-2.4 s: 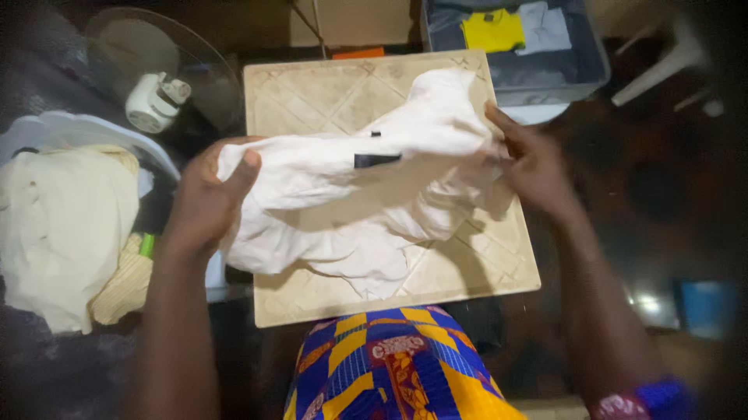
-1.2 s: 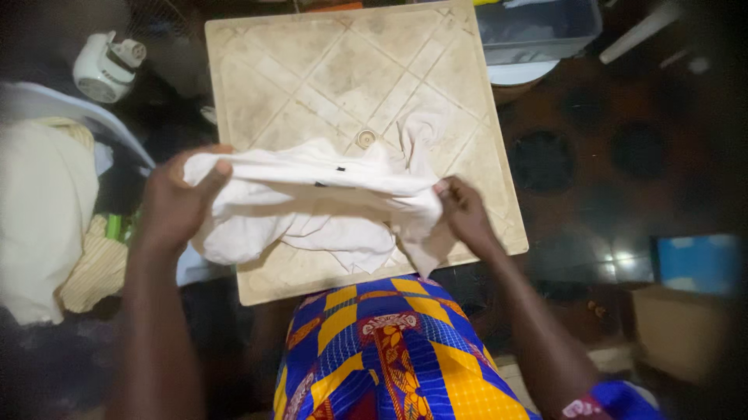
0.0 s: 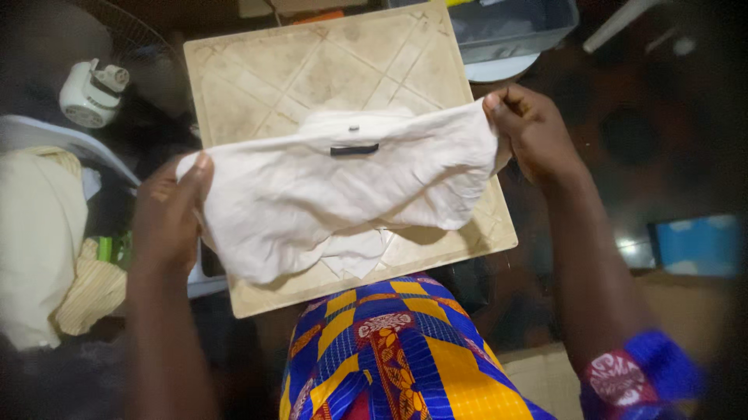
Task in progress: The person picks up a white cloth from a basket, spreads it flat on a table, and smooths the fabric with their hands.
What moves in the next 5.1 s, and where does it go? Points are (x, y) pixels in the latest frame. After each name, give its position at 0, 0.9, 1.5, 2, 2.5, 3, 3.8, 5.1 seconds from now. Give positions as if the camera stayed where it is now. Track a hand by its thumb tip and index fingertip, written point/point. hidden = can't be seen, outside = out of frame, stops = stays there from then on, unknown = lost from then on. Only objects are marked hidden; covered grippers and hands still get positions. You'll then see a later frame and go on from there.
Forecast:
white shirt with black label: (348, 189) (370, 180) (379, 188) (370, 174) (357, 168) (360, 154) (338, 162) (306, 200)
left hand: (202, 159)/(224, 155) (227, 144)/(229, 152) (240, 165)/(235, 172) (233, 158)/(230, 163) (205, 147)/(210, 153) (227, 172)/(226, 169) (171, 176)/(193, 144) (145, 176)/(178, 160)
right hand: (486, 97)/(479, 109) (496, 86)/(494, 97) (499, 79)/(494, 96) (496, 68)/(493, 79) (488, 55)/(486, 73) (511, 25)/(512, 43) outside/(469, 17) (430, 145)/(422, 136)

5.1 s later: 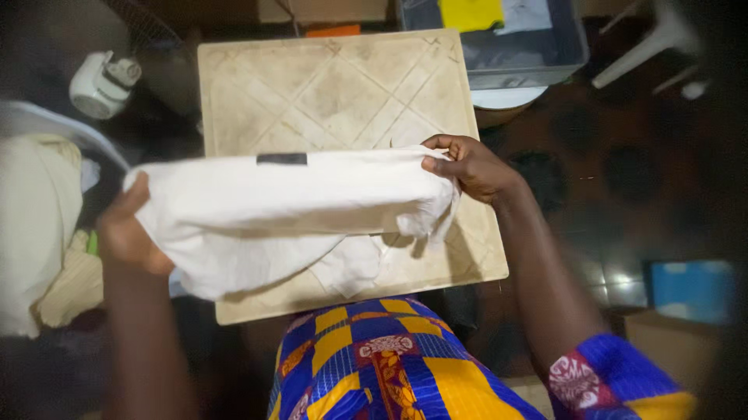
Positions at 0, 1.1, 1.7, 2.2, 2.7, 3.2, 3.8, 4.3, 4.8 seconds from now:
white shirt with black label: (298, 210) (327, 204) (319, 194) (317, 202) (325, 205) (329, 209) (310, 210) (313, 204) (338, 225)
left hand: (142, 177)/(175, 162) (158, 161)/(204, 166) (136, 162)/(205, 151) (261, 165)/(288, 156) (284, 182)/(279, 153) (266, 188)/(261, 150) (232, 190)/(240, 169) (248, 189)/(216, 142) (289, 210)/(295, 231)
right hand: (423, 164)/(416, 154) (485, 128)/(483, 115) (480, 104)/(471, 97) (353, 229)/(347, 221) (371, 203)/(374, 213) (395, 172)/(393, 185) (374, 178)/(372, 189) (394, 171)/(391, 178) (394, 182)/(391, 188)

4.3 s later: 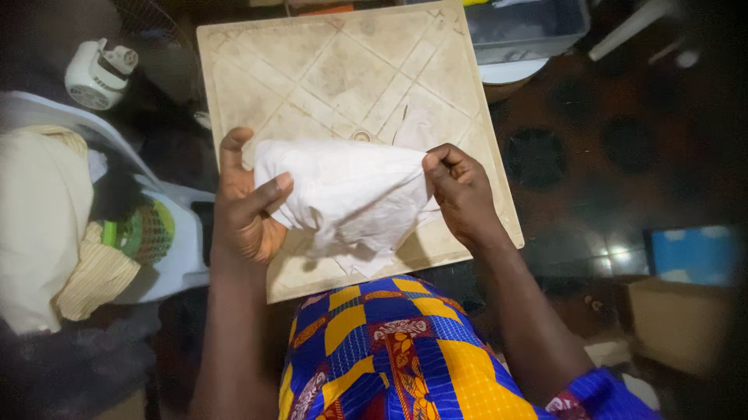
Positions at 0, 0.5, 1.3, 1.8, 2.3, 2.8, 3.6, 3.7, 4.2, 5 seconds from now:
white shirt with black label: (348, 195) (365, 215) (352, 191) (358, 170) (352, 179) (348, 183) (336, 184) (336, 185) (345, 182) (350, 183)
left hand: (287, 181)/(251, 133) (315, 200)/(317, 221) (256, 145)/(271, 133) (310, 170)/(274, 101) (316, 162)/(272, 102) (315, 165)/(256, 116) (287, 138)/(254, 84) (283, 140)/(252, 85) (271, 154)/(233, 98) (281, 159)/(244, 102)
right hand: (427, 159)/(423, 166) (424, 170)/(421, 176) (444, 145)/(440, 152) (450, 138)/(445, 145) (428, 152)/(430, 155) (423, 154)/(425, 158) (395, 195)/(393, 194) (397, 192)/(397, 193) (456, 157)/(442, 155) (468, 148)/(459, 162)

